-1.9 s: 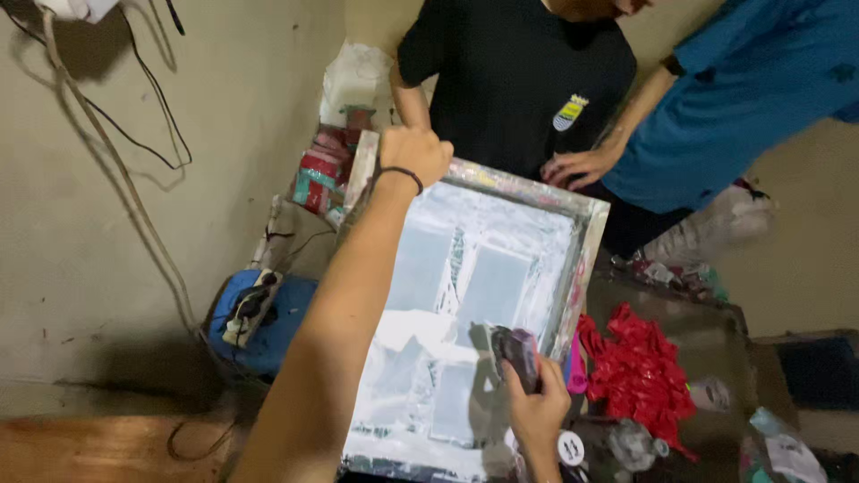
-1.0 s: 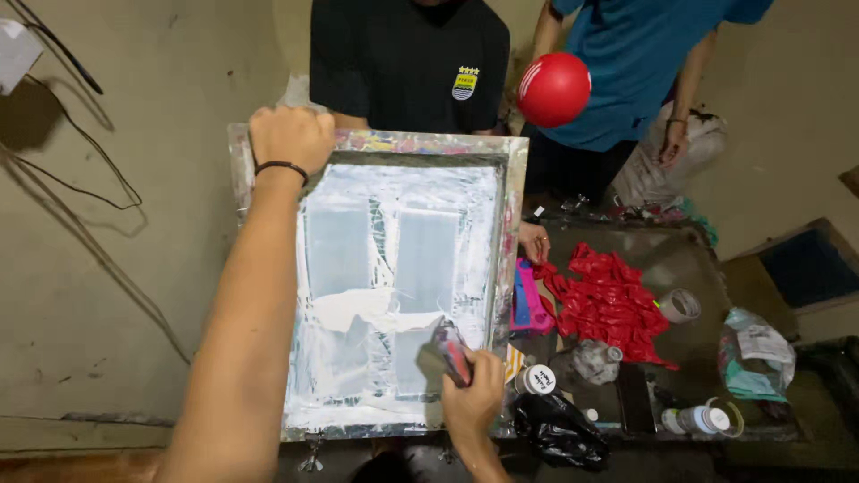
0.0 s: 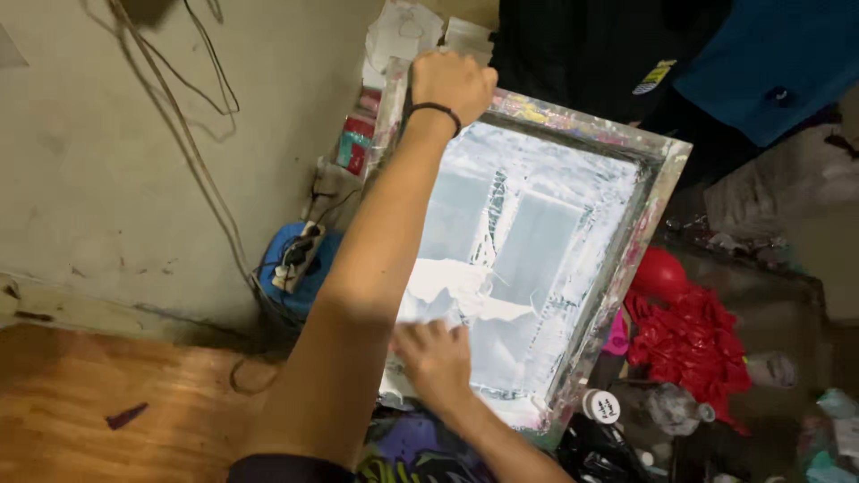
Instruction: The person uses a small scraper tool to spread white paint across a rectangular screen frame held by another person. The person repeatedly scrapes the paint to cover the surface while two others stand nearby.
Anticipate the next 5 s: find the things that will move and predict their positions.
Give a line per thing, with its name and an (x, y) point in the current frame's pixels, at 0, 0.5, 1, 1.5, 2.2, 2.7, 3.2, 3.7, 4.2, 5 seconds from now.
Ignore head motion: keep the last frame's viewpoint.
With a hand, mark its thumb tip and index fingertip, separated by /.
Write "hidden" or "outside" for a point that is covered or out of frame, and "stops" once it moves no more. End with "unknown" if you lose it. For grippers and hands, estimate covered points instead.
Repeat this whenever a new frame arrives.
wooden screen printing frame: (486, 262) (477, 265) (482, 265) (479, 262) (475, 277) (470, 282) (476, 279) (481, 267) (483, 264) (472, 274)
small red-edged scraper: (407, 343) (436, 364) (469, 330) (443, 327) (525, 219) (523, 213) (507, 280) (484, 329) (421, 278) (449, 194)
left hand: (484, 69)/(465, 81) (477, 91)/(461, 99) (479, 86)/(467, 98) (481, 84)/(464, 92) (483, 97)/(463, 111) (468, 139)/(455, 151) (471, 125)/(458, 134) (486, 80)/(472, 96) (493, 78)/(485, 89) (469, 137)/(463, 147)
right hand: (399, 343)/(395, 336) (440, 383)/(433, 355) (479, 348)/(474, 319) (457, 344)/(451, 320) (538, 238)/(532, 211) (533, 230)/(528, 213) (516, 291)/(515, 274) (502, 337)/(491, 315) (443, 279)/(434, 266) (460, 207)/(451, 192)

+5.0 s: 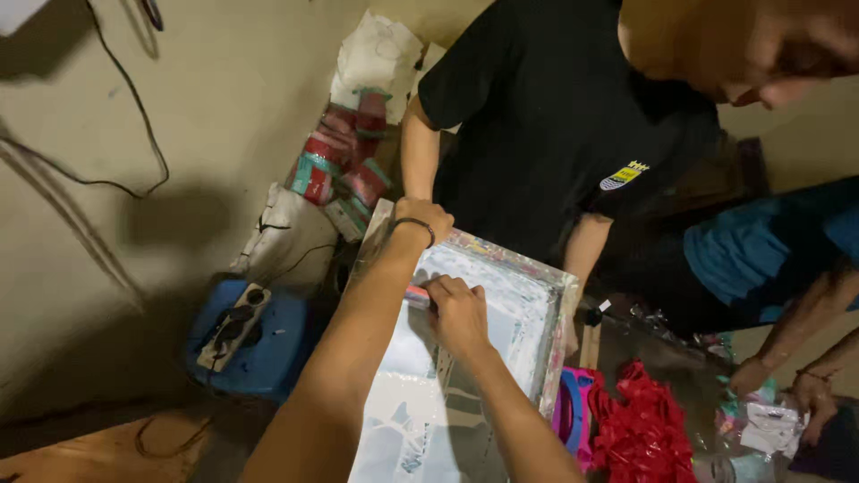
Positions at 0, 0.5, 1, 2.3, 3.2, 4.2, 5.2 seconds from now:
wooden screen printing frame: (436, 369) (436, 363) (436, 388) (438, 406) (433, 404) (428, 372) (440, 380)
small red-edged scraper: (421, 294) (398, 385) (534, 432) outside (505, 379) (458, 410) (443, 298)
left hand: (447, 215)/(438, 221) (448, 209)/(436, 213) (460, 191)/(441, 195) (457, 192)/(417, 192) (391, 162)/(401, 172) (383, 179)/(374, 191) (396, 171)/(389, 174)
right hand: (433, 310)/(423, 291) (416, 392)/(402, 370) (528, 447)/(542, 425) outside (526, 388)/(518, 371) (470, 430)/(468, 401) (453, 322)/(450, 296)

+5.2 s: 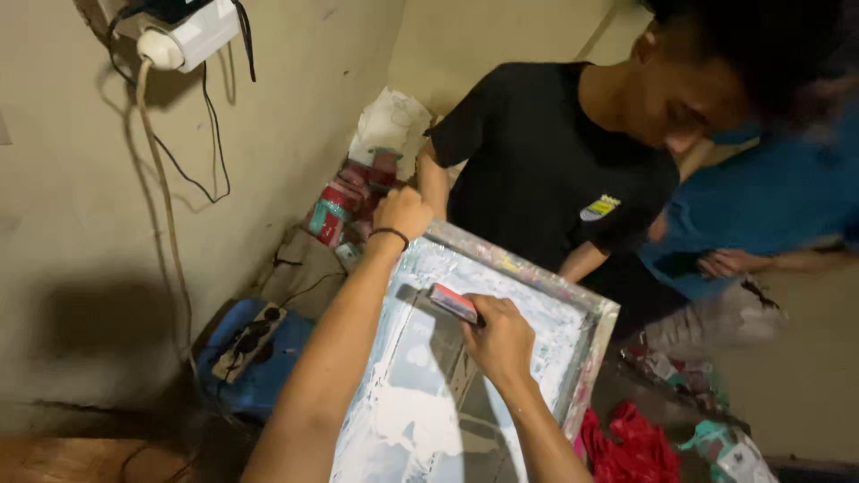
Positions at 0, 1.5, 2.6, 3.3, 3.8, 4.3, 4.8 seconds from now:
wooden screen printing frame: (450, 389) (438, 392) (444, 398) (438, 419) (438, 406) (428, 390) (418, 400)
small red-edged scraper: (458, 305) (555, 464) (543, 479) (538, 457) (465, 449) (494, 351) (462, 409)
left hand: (421, 202)/(413, 206) (417, 185)/(411, 192) (395, 183)/(418, 198) (404, 188)/(426, 202) (407, 186)/(423, 202) (401, 203)/(415, 214) (389, 237)/(402, 240)
right hand: (465, 327)/(464, 302) (539, 458)/(556, 455) (538, 482)/(554, 476) (517, 462)/(546, 444) (476, 449)/(480, 432) (501, 367)/(507, 353) (473, 428)/(476, 396)

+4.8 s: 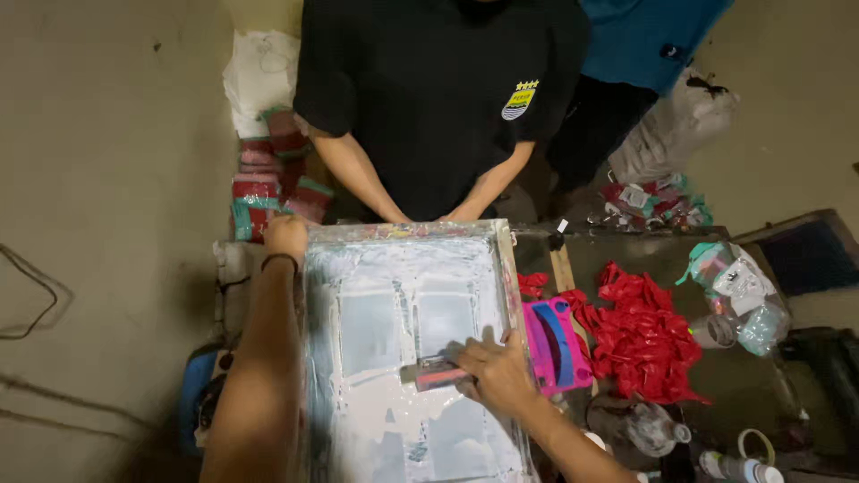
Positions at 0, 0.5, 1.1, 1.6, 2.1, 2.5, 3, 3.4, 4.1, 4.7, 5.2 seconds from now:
wooden screen printing frame: (409, 365) (421, 376) (418, 375) (413, 364) (416, 368) (405, 382) (397, 371) (405, 362) (405, 373) (412, 379) (409, 383)
small red-edged scraper: (443, 373) (368, 444) (346, 323) (354, 344) (413, 404) (512, 412) (518, 418) (516, 404) outside (474, 419) (518, 399)
left hand: (298, 224)/(315, 219) (279, 207)/(295, 200) (275, 191)/(301, 192) (303, 219)/(319, 224) (293, 201)/(306, 197) (237, 200)/(267, 195) (233, 199)/(263, 193) (242, 193)/(262, 183) (247, 183)/(277, 184) (249, 193)/(282, 193) (244, 196)/(281, 199)
right hand: (461, 383)/(450, 355) (398, 441)/(381, 424) (366, 336)/(359, 317) (375, 353)/(375, 350) (401, 420)/(410, 386) (511, 412)/(517, 402) (513, 421)/(521, 416) (505, 409)/(519, 401) outside/(443, 479) (473, 432)/(483, 421) (517, 405)/(530, 394)

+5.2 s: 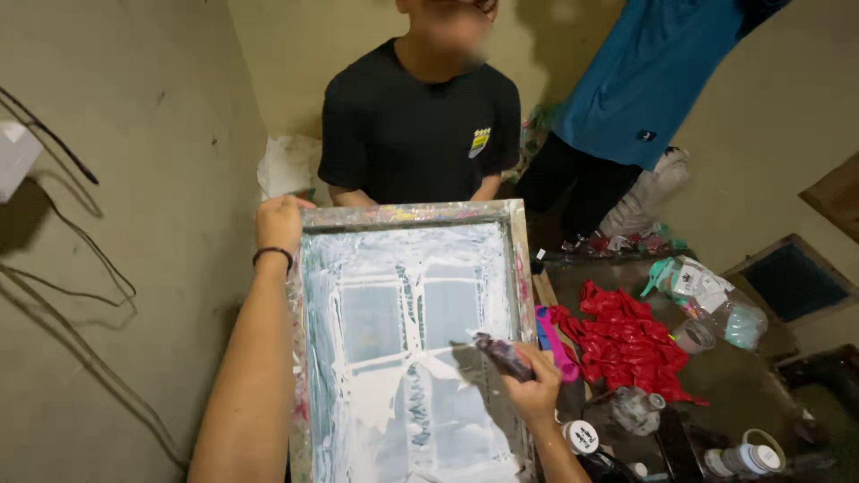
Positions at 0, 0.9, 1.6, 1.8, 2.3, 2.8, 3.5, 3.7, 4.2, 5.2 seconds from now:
wooden screen printing frame: (413, 356) (417, 363) (424, 359) (424, 349) (423, 350) (431, 353) (424, 346) (424, 353) (424, 351) (415, 349)
small red-edged scraper: (505, 357) (443, 284) (416, 348) (379, 369) (366, 299) (371, 297) (433, 338) (386, 429) (405, 360) (500, 357)
left hand: (290, 201)/(314, 207) (319, 236)/(329, 239) (323, 228)/(328, 224) (314, 204)/(332, 212) (309, 202)/(324, 211) (335, 246)/(340, 254) (315, 204)/(333, 209) (310, 201)/(330, 205) (305, 190)/(317, 197) (298, 203)/(317, 205)
right hand: (506, 366)/(513, 349) (450, 292)/(453, 281) (432, 353)/(422, 333) (402, 366)/(390, 353) (387, 311)/(377, 291) (384, 310)/(382, 295) (430, 354)/(437, 343) (402, 433)/(394, 422) (416, 383)/(414, 357) (489, 367)/(505, 348)

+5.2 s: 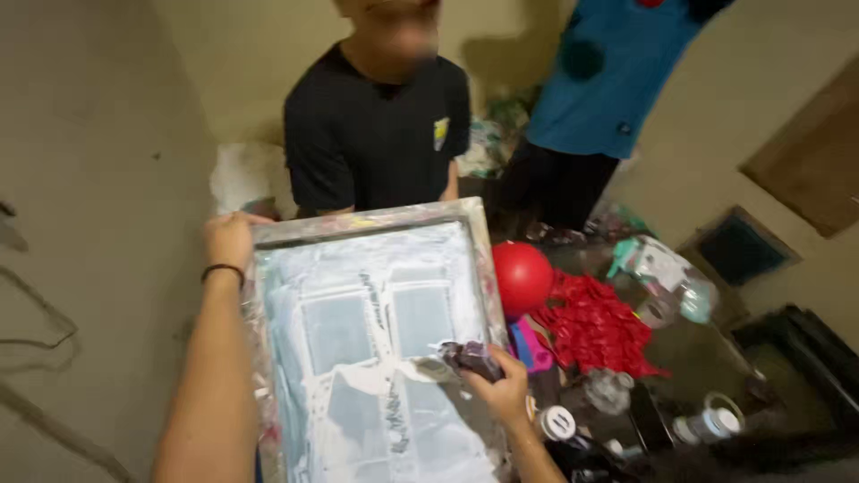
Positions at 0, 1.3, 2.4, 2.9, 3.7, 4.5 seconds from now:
wooden screen printing frame: (387, 360) (391, 378) (396, 361) (399, 365) (387, 354) (372, 362)
small red-edged scraper: (472, 360) (413, 344) (324, 309) (338, 306) (458, 338) (471, 331)
left hand: (246, 219)/(268, 219) (280, 264)/(295, 267) (260, 216)/(279, 220) (288, 255)/(300, 261) (257, 212)/(279, 214) (223, 223)/(253, 225)
right hand: (462, 372)/(477, 350) (430, 343)/(427, 341) (347, 318)/(332, 302) (358, 316)/(349, 302) (462, 339)/(462, 327) (469, 340)/(478, 330)

